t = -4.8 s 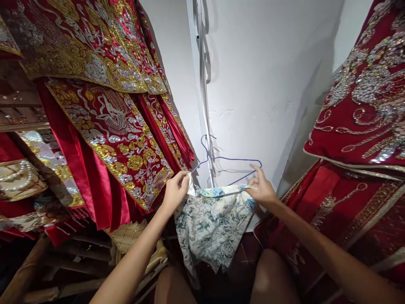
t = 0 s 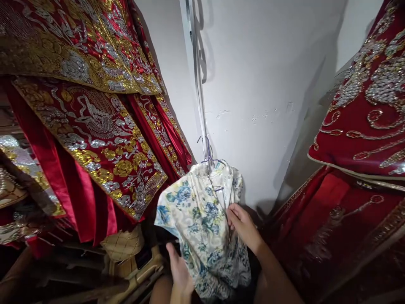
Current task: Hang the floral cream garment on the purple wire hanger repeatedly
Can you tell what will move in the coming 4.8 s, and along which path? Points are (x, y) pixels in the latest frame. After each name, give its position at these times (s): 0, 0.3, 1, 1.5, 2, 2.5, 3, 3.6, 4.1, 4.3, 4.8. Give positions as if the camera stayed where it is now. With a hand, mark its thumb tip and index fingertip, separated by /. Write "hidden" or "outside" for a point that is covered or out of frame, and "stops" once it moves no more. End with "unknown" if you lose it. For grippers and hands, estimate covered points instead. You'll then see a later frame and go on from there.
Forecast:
floral cream garment: (206, 226) (200, 216) (201, 219) (219, 211) (209, 213) (206, 213) (218, 209) (235, 254) (235, 271) (225, 258) (203, 252)
left hand: (189, 236)/(198, 226) (201, 237)/(201, 231) (177, 240)/(168, 240) (219, 248)/(220, 257) (209, 234)/(208, 231) (196, 171)/(199, 174) (181, 220)/(179, 218) (234, 226)/(238, 232) (218, 264)/(223, 265) (192, 282)/(200, 263) (178, 270)/(180, 277)
right hand: (225, 208)/(228, 216) (210, 215)/(213, 221) (215, 242)/(220, 256) (215, 221)/(217, 231) (209, 184)/(207, 189) (214, 183)/(214, 191) (220, 215)/(223, 224) (255, 217)/(249, 226) (230, 236)/(230, 231) (236, 207)/(231, 194) (216, 188)/(216, 192)

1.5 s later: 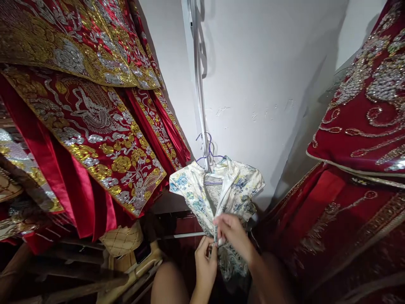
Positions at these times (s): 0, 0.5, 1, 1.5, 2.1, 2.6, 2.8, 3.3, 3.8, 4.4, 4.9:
floral cream garment: (218, 207) (208, 208) (206, 208) (217, 204) (233, 248) (234, 263) (224, 251) (202, 246) (213, 223) (220, 229) (203, 230)
purple wire hanger: (212, 165) (209, 160) (209, 159) (207, 169) (207, 169) (207, 169) (207, 169) (207, 169) (207, 169) (207, 169) (220, 170)
left hand: (218, 242)/(219, 250) (208, 229)/(207, 226) (196, 168)/(199, 170) (180, 215)/(179, 214) (233, 221)/(237, 227) (217, 257)/(221, 258) (191, 274)/(199, 257) (178, 263)/(180, 270) (178, 206)/(179, 207) (170, 222)/(173, 222) (187, 178)/(186, 178)
right hand: (214, 216)/(217, 226) (208, 180)/(206, 185) (213, 180)/(214, 187) (220, 210)/(222, 219) (254, 212)/(247, 221) (229, 230)/(229, 226) (235, 202)/(230, 190) (215, 184)/(215, 188) (239, 185)/(242, 190) (237, 192)/(238, 194) (229, 199)/(228, 202)

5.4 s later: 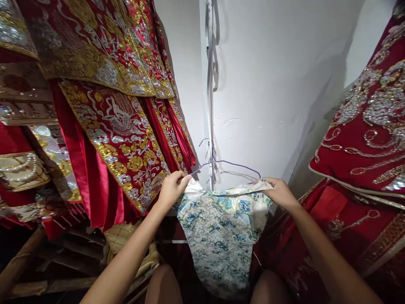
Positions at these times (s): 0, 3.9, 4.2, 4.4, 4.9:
floral cream garment: (220, 230) (195, 220) (196, 222) (195, 217) (213, 214)
purple wire hanger: (218, 171) (211, 163) (210, 161) (211, 164) (212, 174)
left hand: (190, 176)/(188, 181) (198, 257)/(196, 241) (200, 257)/(200, 241) (200, 255)/(203, 241) (198, 244)/(192, 238)
right hand: (256, 187)/(252, 178) (209, 230)/(214, 243) (206, 233)/(206, 241) (207, 232)/(210, 244) (213, 239)/(213, 252)

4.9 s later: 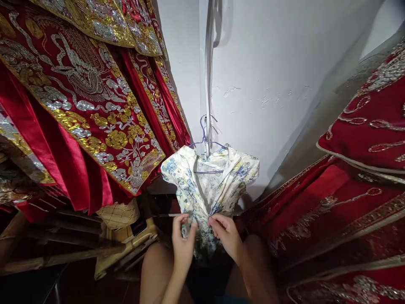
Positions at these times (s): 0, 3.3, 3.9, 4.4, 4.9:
floral cream garment: (209, 194) (207, 254) (193, 215) (192, 204) (194, 215)
purple wire hanger: (208, 155) (209, 156) (209, 156) (209, 156) (213, 161)
left hand: (194, 222)/(187, 216) (197, 245)/(191, 256) (159, 223)/(161, 224) (155, 169)/(154, 181) (175, 157)/(176, 162)
right hand: (209, 218)/(208, 228) (212, 242)/(213, 244) (212, 170)/(209, 167) (216, 178)/(223, 184) (214, 180)/(219, 186)

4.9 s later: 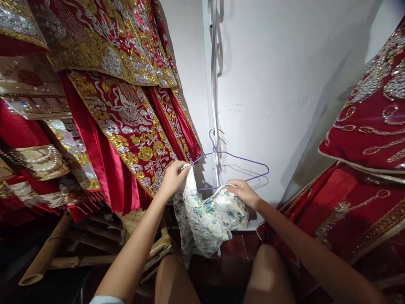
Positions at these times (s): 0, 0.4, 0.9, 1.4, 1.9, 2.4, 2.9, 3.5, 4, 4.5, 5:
floral cream garment: (208, 218) (214, 214) (229, 199) (230, 203) (229, 197) (170, 243) (225, 208) (223, 208) (209, 205) (208, 206) (227, 197)
purple wire hanger: (223, 169) (217, 162) (218, 155) (215, 156) (202, 147) (169, 208) (221, 151) (216, 166) (216, 166) (217, 166) (219, 163)
left hand: (189, 166)/(190, 170) (190, 163)/(185, 171) (184, 157)/(179, 163) (189, 168)/(187, 174) (192, 164)/(192, 162) (194, 164)/(198, 177) (179, 190)/(193, 190) (206, 224)/(204, 218) (214, 230)/(209, 221) (201, 225)/(193, 220) (226, 233)/(230, 235)
right hand: (225, 186)/(229, 192) (248, 181)/(256, 153) (258, 165)/(256, 170) (267, 168)/(253, 170) (266, 149)/(249, 152) (233, 193)/(229, 193) (281, 168)/(279, 170) (281, 187)/(274, 187) (225, 222)/(224, 228) (225, 224)/(227, 243) (225, 207)/(228, 220)

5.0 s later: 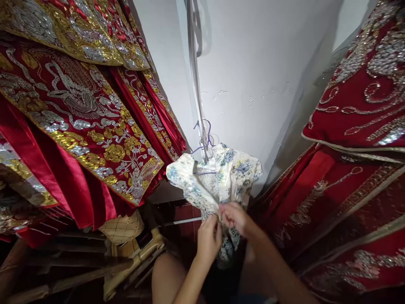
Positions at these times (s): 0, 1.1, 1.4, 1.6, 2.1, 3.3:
floral cream garment: (216, 190) (206, 178) (216, 187) (222, 200) (217, 231) (214, 207)
left hand: (218, 226)/(222, 227) (147, 155)/(160, 158) (176, 183)/(179, 190) (191, 186)/(191, 189) (216, 191)/(218, 189) (177, 176)/(181, 170)
right hand: (216, 201)/(219, 213) (214, 182)/(217, 192) (219, 189)/(221, 199) (234, 199)/(239, 212) (212, 217)/(206, 211) (232, 173)/(242, 179)

